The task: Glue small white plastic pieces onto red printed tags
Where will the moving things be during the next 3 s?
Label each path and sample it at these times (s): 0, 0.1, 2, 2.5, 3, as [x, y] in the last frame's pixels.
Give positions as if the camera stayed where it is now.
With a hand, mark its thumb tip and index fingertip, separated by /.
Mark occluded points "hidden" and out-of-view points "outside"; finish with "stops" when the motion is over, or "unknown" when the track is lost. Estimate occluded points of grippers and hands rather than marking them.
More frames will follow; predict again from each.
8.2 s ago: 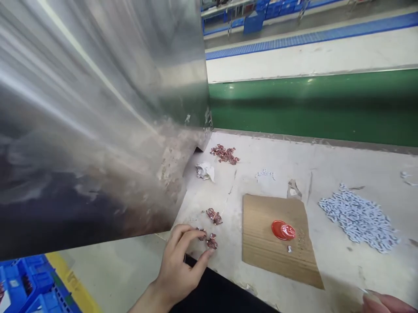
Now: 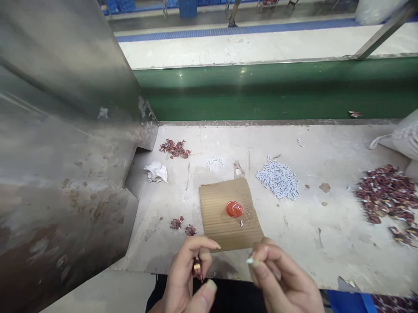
red printed tag: [197, 269] [193, 256] hidden hidden [215, 250]
small white plastic piece: [250, 260] [253, 239] hidden [250, 293] [244, 273]
left hand: [211, 291]/[213, 250] [197, 267]/[205, 246] [248, 310]/[236, 277] outside/[241, 283] [232, 298]/[218, 254]
right hand: [250, 255]/[245, 264] [254, 240]/[251, 246] unknown

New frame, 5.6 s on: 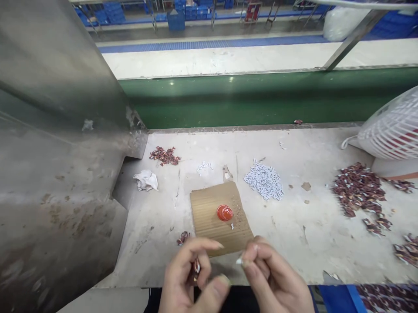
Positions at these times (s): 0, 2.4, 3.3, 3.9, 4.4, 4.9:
red printed tag: [195, 270] [208, 288] [232, 298] [229, 297] [233, 181] [265, 120]
small white plastic piece: [239, 261] hidden hidden [241, 298] [245, 199] hidden
left hand: [216, 276]/[216, 251] [235, 312]/[232, 310] outside outside/[224, 293] [186, 249]/[186, 228] [177, 238]/[184, 226]

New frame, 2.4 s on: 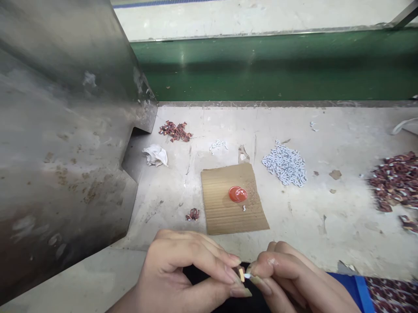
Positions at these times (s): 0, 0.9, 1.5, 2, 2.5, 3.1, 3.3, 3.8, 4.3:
red printed tag: [240, 274] [248, 284] [244, 282] hidden [305, 85] [376, 67] stops
red printed tag: [193, 214] [193, 214] [193, 214] [193, 214] [187, 209] [170, 203] [174, 203] [184, 224] [206, 267]
small white plastic piece: hidden hidden [263, 281] [263, 181] hidden hidden hidden hidden hidden
small white plastic piece: hidden hidden hidden hidden hidden hidden [307, 173] [294, 285] hidden
left hand: [251, 291]/[253, 292] [242, 297]/[254, 298] outside/[246, 274] [194, 224]/[196, 204] [186, 213]/[193, 203] [180, 202]/[180, 201] [173, 202]/[171, 199] [310, 312]/[319, 278] [237, 275]/[246, 253]

